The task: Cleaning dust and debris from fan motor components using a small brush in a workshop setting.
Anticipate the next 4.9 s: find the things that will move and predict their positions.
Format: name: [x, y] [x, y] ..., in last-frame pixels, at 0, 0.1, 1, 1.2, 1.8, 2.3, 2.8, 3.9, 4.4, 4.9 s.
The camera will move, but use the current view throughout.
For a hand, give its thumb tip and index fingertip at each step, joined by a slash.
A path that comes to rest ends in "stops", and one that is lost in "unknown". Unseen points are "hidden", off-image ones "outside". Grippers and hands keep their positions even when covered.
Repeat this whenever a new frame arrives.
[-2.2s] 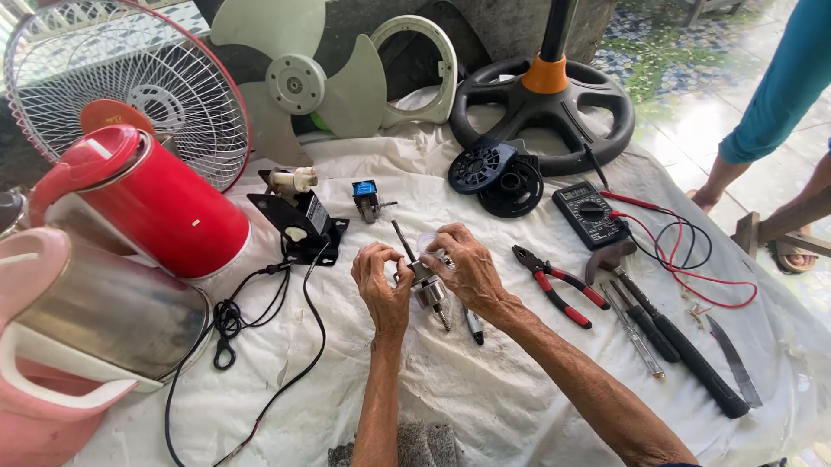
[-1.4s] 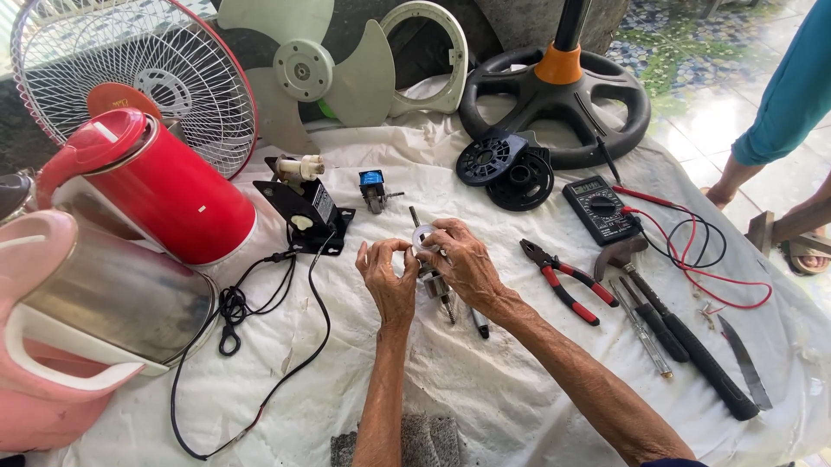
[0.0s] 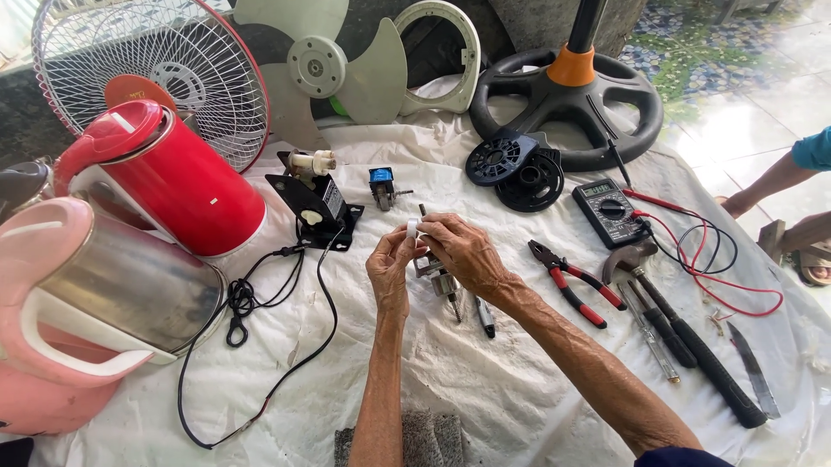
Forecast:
small white tape spool: [413, 230] [414, 230] [411, 244] [415, 243] [419, 234] [432, 243] [424, 239] [602, 313] stops
flat metal knife blade: [753, 371] [753, 371] [753, 371] [753, 371] [753, 371] [753, 371] hidden [769, 352] [689, 341] [681, 341]
left hand: [411, 238]/[412, 231] [413, 238]/[413, 233] [414, 237]/[417, 240] [416, 238]/[418, 240] [417, 238]/[421, 239] [417, 241]/[430, 242] [412, 239]/[416, 246] [601, 322]/[603, 315] [597, 317]/[596, 320] [603, 315]/[598, 318]
right hand: [422, 236]/[416, 228] [422, 236]/[416, 227] [425, 229]/[423, 226] [423, 234]/[424, 234] [427, 227]/[427, 224] [438, 233]/[431, 230] [577, 211]/[571, 199] [754, 368]/[776, 352] [665, 352]/[650, 316] [646, 340]/[630, 308]

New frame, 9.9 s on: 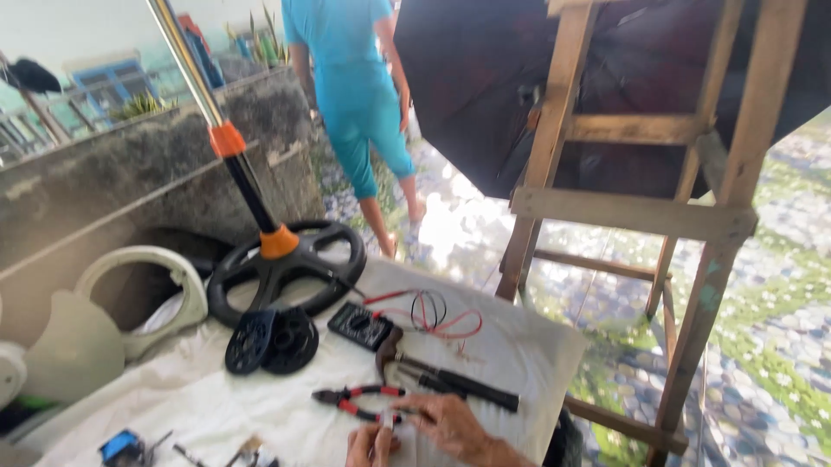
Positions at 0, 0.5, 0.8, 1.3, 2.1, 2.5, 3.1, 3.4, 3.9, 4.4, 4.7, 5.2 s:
metal fan motor rotor with shaft and bracket: [234, 463] [234, 463] [234, 463] [234, 463] [234, 463] [234, 463] [234, 463] [234, 463] [234, 463] outside stops
small paintbrush with black and grey handle: [256, 453] [256, 453] [256, 453] [256, 453] [256, 453] [256, 453] [256, 453] [256, 453] [256, 453] [256, 453] outside outside
small white tape spool: [388, 419] [376, 425] [380, 425] [379, 425] [383, 424] [374, 424] [422, 390] [471, 359] [473, 366] stops
flat metal knife blade: [413, 414] [403, 423] [405, 426] [402, 429] [421, 415] [418, 450] [438, 454] stops
left hand: [385, 429]/[391, 436] [374, 433]/[381, 431] [378, 430]/[385, 433] [381, 430]/[386, 438] [381, 434]/[387, 438] [376, 439]/[373, 432] [387, 433]/[392, 423] [377, 431]/[383, 425] outside outside outside outside
right hand: [409, 420]/[389, 409] [402, 431]/[382, 416] [400, 425]/[379, 415] [398, 428]/[375, 419] [416, 422]/[402, 406] [420, 446]/[409, 428] [427, 391]/[420, 381] [469, 356]/[465, 351] [341, 417]/[328, 414] outside outside outside/[294, 463]

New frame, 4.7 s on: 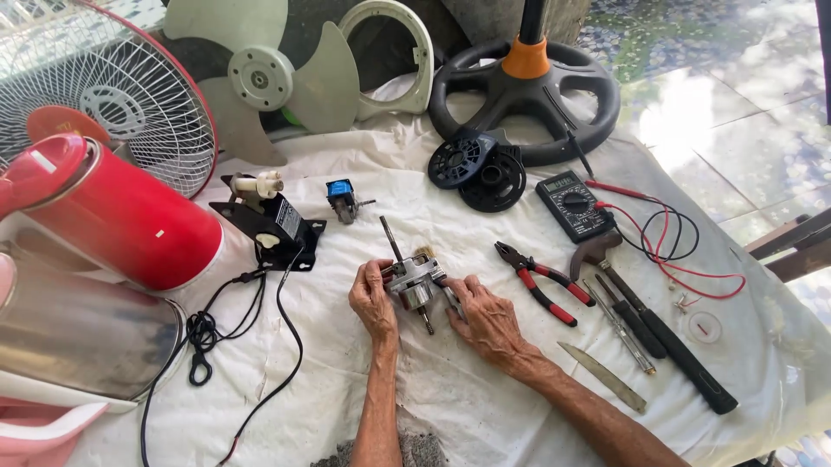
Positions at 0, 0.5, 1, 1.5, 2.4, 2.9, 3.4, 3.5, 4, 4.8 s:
metal fan motor rotor with shaft and bracket: [412, 279] [410, 279] [411, 279] [412, 277] [400, 275] [406, 277] [409, 279] [409, 278] [406, 278] [387, 275]
small paintbrush with black and grey handle: [441, 282] [451, 283] [458, 268] [459, 270] [444, 282] [455, 244] [427, 217] [437, 208] [461, 225] [425, 274]
left hand: [371, 258]/[390, 260] [371, 259]/[388, 261] [376, 260]/[390, 251] [424, 284]/[386, 236] [391, 270]/[380, 244] [417, 280]/[390, 243] [419, 280]/[393, 243] [418, 280]/[394, 243] [407, 280]/[391, 243] [359, 278]/[365, 244]
right hand: [450, 312]/[444, 284] [470, 312]/[460, 283] [478, 293]/[467, 265] [477, 285]/[468, 268] [454, 291]/[450, 284] [468, 240]/[464, 238] [433, 207]/[434, 208] [439, 202]/[437, 203] [473, 211]/[470, 214] [405, 279]/[412, 281]

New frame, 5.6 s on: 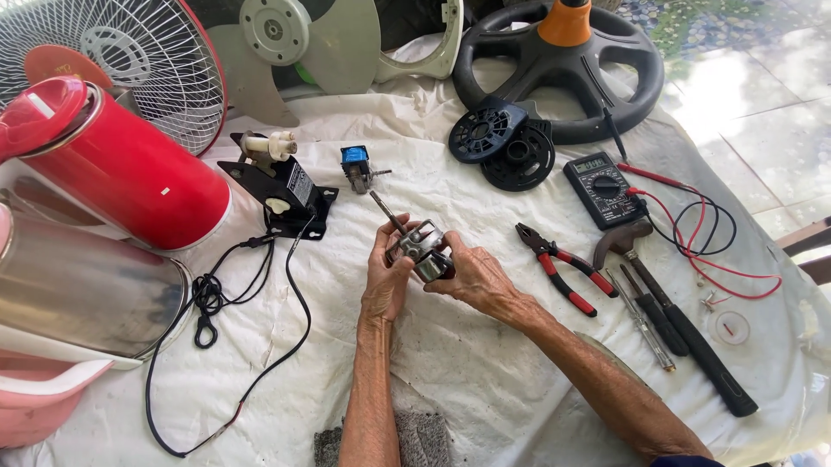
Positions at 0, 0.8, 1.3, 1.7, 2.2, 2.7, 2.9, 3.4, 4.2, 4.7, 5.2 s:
small paintbrush with black and grey handle: [448, 270] [460, 218] [472, 216] [472, 234] [490, 224] [482, 234] [489, 223] [466, 221] [466, 221] [466, 224] [466, 227]
left hand: [413, 261]/[403, 216] [434, 269]/[414, 213] [438, 272]/[417, 211] [435, 272]/[415, 214] [433, 272]/[415, 214] [426, 267]/[412, 218] [428, 267]/[413, 217] [421, 250]/[414, 209] [419, 251]/[414, 214] [432, 259]/[409, 215] [435, 253]/[411, 213]
right hand: [424, 291]/[440, 254] [468, 185]/[463, 210] [456, 198]/[458, 218] [466, 209]/[468, 233] [493, 215]/[485, 234] [490, 208]/[488, 231] [482, 209]/[482, 225] [476, 216]/[465, 216] [470, 224]/[465, 220] [466, 228]/[466, 226] [468, 227]/[465, 231]

